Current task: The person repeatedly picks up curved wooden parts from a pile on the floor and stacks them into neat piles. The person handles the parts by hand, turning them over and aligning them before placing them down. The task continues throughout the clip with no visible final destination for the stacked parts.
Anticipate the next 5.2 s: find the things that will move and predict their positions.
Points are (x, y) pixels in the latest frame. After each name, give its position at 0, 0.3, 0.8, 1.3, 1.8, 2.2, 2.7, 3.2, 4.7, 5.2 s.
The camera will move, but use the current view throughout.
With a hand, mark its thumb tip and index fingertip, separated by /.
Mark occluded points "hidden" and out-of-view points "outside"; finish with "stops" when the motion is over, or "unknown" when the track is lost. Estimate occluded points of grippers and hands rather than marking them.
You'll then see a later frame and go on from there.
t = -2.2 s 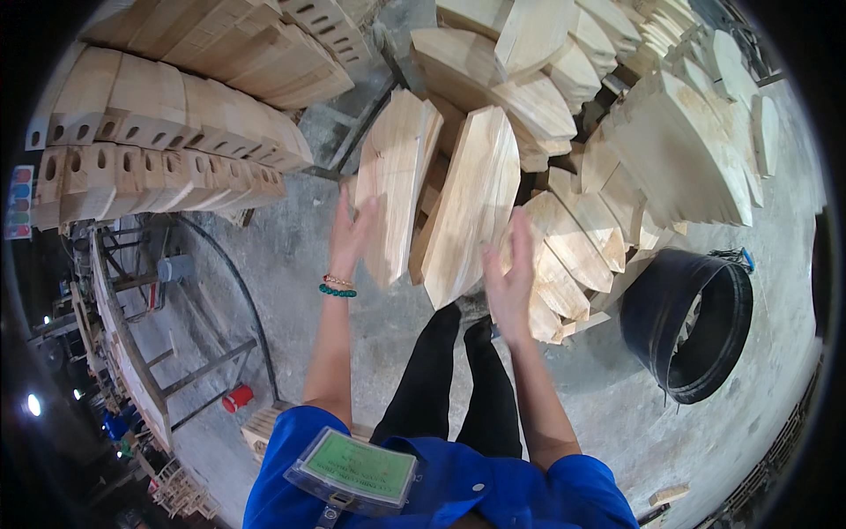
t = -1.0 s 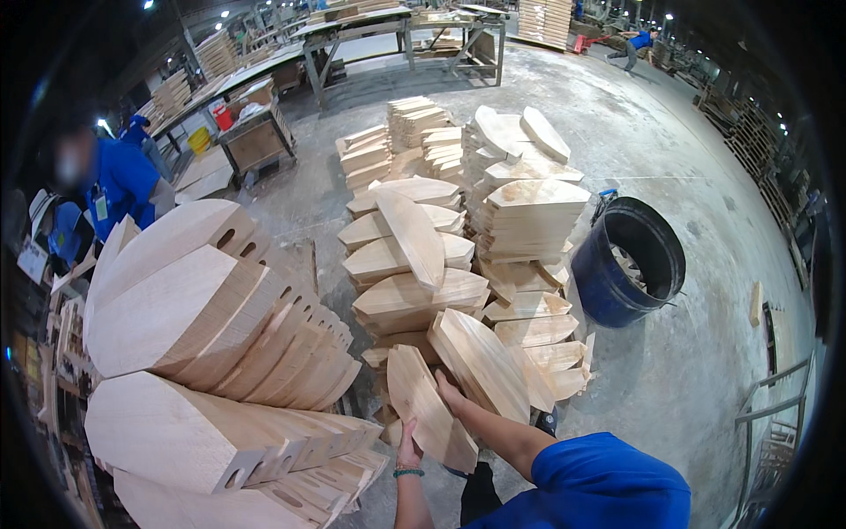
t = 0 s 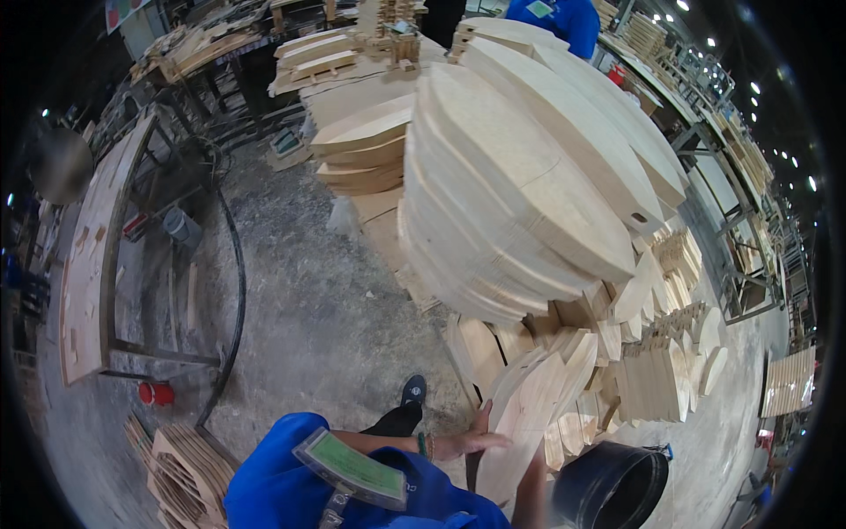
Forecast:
stack of curved wooden parts: (518, 423) (479, 450) (270, 264) (273, 141) (336, 103) (359, 97) (375, 115) (371, 123) stops
left hand: (509, 441)/(492, 401) (477, 463)/(463, 422) (262, 279)/(283, 277) (262, 131)/(277, 139) (340, 100)/(349, 112) (376, 117)/(383, 132) (380, 115)/(396, 141) (345, 148)/(347, 160) (539, 390)/(521, 385) (552, 386)/(537, 390)
right hand: (523, 411)/(504, 408) (483, 425)/(464, 426) (299, 235)/(291, 246) (315, 138)/(322, 154) (375, 122)/(383, 139) (360, 119)/(374, 127) (416, 182)/(420, 182) (378, 239)/(385, 239) (552, 435)/(539, 433) (556, 396)/(541, 400)

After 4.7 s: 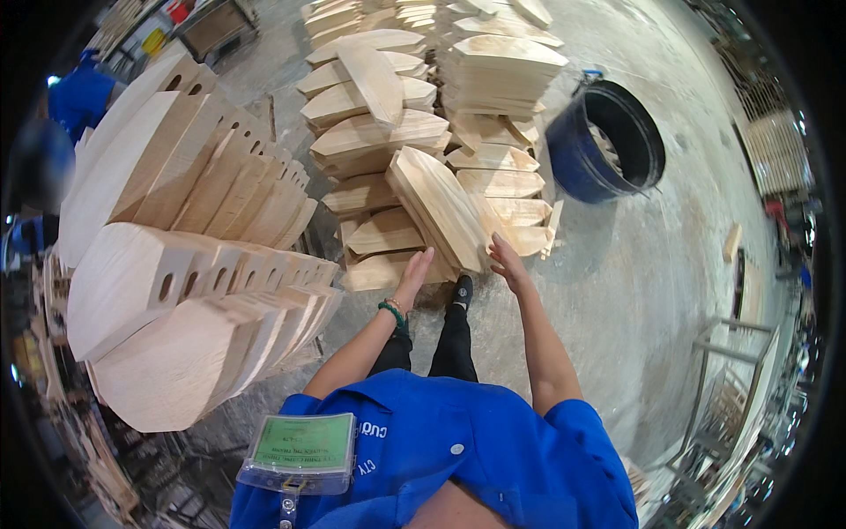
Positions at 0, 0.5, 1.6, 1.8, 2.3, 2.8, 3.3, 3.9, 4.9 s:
stack of curved wooden parts: (439, 212) (417, 216) (395, 374) (344, 455) (194, 480) (130, 390) (131, 373) (131, 374) hidden
left hand: (430, 247)/(423, 251) (432, 223)/(435, 229) (399, 404)/(397, 383) (366, 488)/(351, 464) (226, 525)/(215, 490) (130, 432)/(137, 404) (130, 409)/(130, 377) (123, 429)/(130, 420) (366, 432)/(377, 429)
right hand: (493, 234)/(487, 238) (448, 218)/(450, 222) (407, 356)/(403, 367) (348, 437)/(349, 432) (210, 507)/(208, 441) (132, 414)/(147, 366) (139, 400)/(150, 361) (190, 405)/(196, 383) (489, 414)/(486, 411)

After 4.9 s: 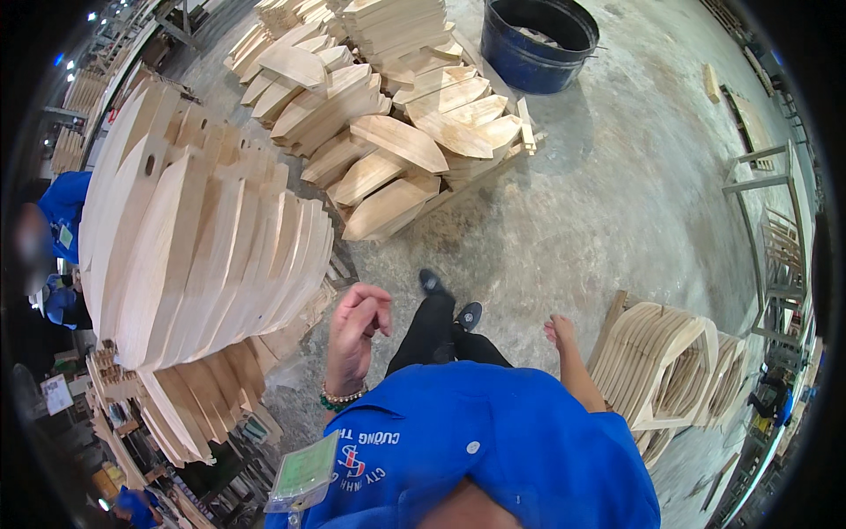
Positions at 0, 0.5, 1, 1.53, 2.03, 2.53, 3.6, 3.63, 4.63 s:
curved wooden part: (452, 135) (452, 135) (450, 133) (454, 32) (453, 94) (441, 84) (466, 88) (467, 88) (442, 122)
left hand: (368, 298)/(384, 296) (411, 190)/(417, 191) (405, 172)/(410, 174) (418, 169)/(420, 170) (469, 196)/(468, 201) (486, 188)/(487, 191) (484, 178)/(486, 179) (484, 174)/(486, 175) (423, 159)/(415, 166)
right hand: (551, 312)/(548, 313) (457, 168)/(464, 172) (495, 143)/(492, 152) (437, 16)/(445, 14) (460, 97)/(449, 87) (472, 93)/(463, 79) (489, 98)/(480, 82) (492, 98)/(483, 82) (454, 112)/(449, 111)

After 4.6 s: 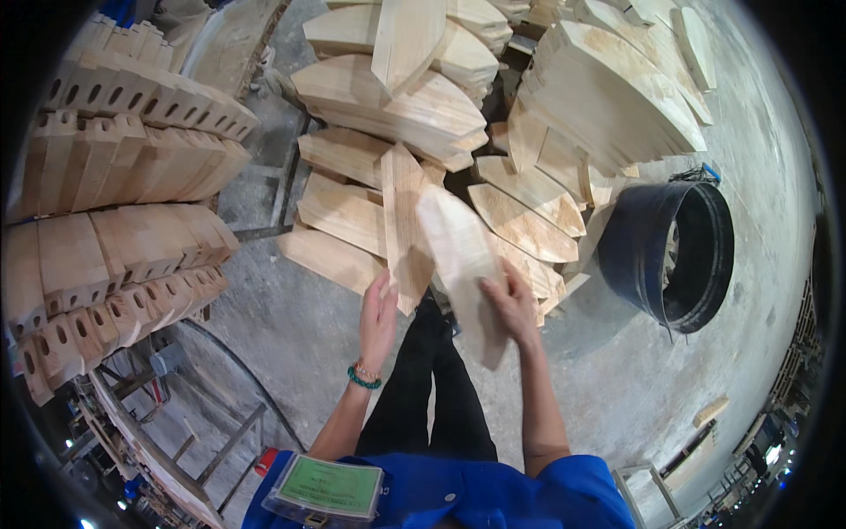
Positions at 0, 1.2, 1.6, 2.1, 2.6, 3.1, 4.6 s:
curved wooden part: (407, 37) (415, 214) (410, 216) (416, 220) stops
curved wooden part: (634, 82) (634, 82) (634, 82) (634, 82) (611, 87) (592, 226) (580, 220)
curved wooden part: hidden hidden hidden hidden (599, 107) hidden (519, 210)
curved wooden part: hidden hidden hidden hidden (602, 98) hidden (537, 213)
left hand: (392, 289)/(386, 273) (358, 222)/(372, 216) (418, 224)/(390, 205) (430, 227)/(388, 192) (638, 126)/(589, 113) (600, 264)/(586, 229) (513, 228)/(525, 226)
right hand: (484, 281)/(493, 258) (434, 292)/(448, 270) (417, 278)/(438, 250) (709, 157)/(695, 159) (688, 172)/(665, 160) (616, 245)/(618, 218) (519, 247)/(556, 212)

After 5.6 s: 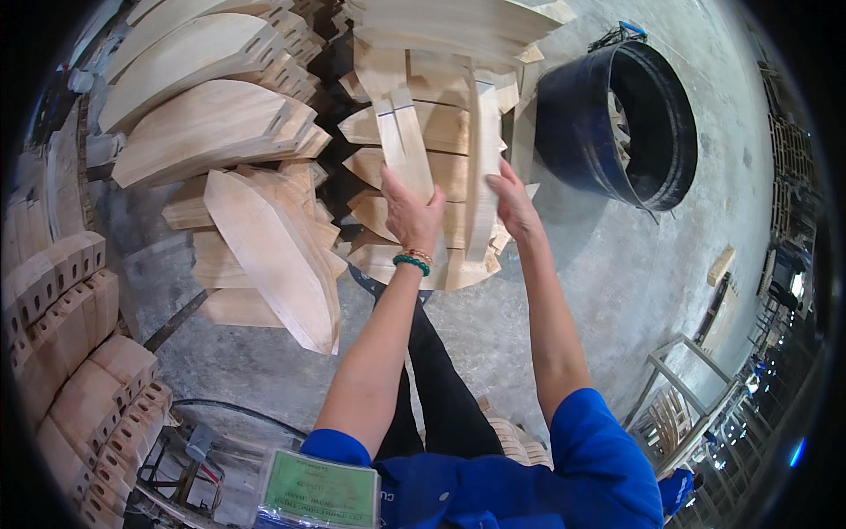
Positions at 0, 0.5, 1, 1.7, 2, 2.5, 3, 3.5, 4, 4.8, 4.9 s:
curved wooden part: (482, 165) (459, 185) (450, 171) (479, 207) (470, 214) (403, 237) (273, 267) (274, 270) (274, 270) hidden hidden
curved wooden part: (397, 159) (376, 187) (370, 189) (390, 181) (391, 201) (389, 191) (387, 181) (409, 250) (396, 261) (270, 275) (268, 277)
curved wooden part: (415, 152) (398, 181) (386, 183) (408, 175) (409, 195) (407, 185) (405, 174) (432, 197) (462, 213) (443, 247) (428, 251)
left hand: (435, 185)/(378, 161) (420, 222)/(358, 201) (415, 223)/(357, 202) (428, 214)/(365, 195) (391, 217)/(355, 209) (433, 286)/(352, 242) (283, 276)/(234, 264) (417, 259)/(382, 234) (368, 251)/(374, 233) (253, 284)/(230, 272) (261, 296)/(215, 283)
right hand: (486, 174)/(486, 157) (470, 236)/(487, 187) (460, 225)/(479, 186) (491, 239)/(496, 210) (480, 241)/(489, 210) (425, 306)/(431, 251) (393, 239)/(430, 189) (448, 280)/(459, 217) (485, 238)/(477, 219) (476, 259)/(468, 237) (466, 269)/(458, 239)

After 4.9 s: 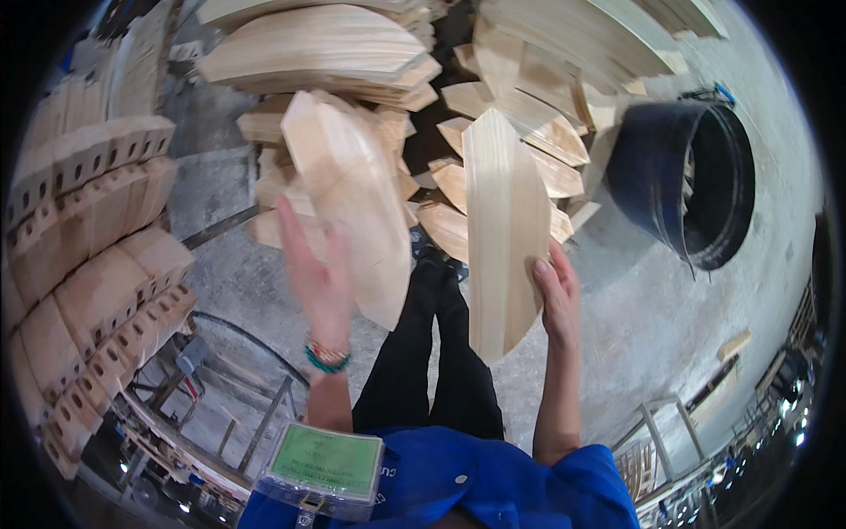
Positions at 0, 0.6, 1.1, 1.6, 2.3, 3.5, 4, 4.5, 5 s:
curved wooden part: (506, 231) (264, 260) (303, 218) (283, 189) (268, 166) (268, 166) hidden hidden hidden
bunch of curved wooden parts: hidden hidden hidden hidden (569, 12) (582, 167) (527, 167) (522, 173) (524, 179)
left hand: (339, 225)/(289, 200) (236, 302)/(284, 247) (258, 198)/(278, 190) (265, 168)/(257, 164) (393, 178)/(361, 127) (579, 239)/(565, 186) (532, 196)/(490, 166) (515, 198)/(493, 170) (485, 195)/(473, 184)
right hand: (537, 258)/(534, 229) (294, 379)/(265, 330) (346, 360)/(323, 324) (380, 337)/(361, 302) (665, 76)/(653, 78) (612, 196)/(587, 184) (545, 198)/(588, 183) (552, 196)/(558, 182) (575, 213)/(589, 190)

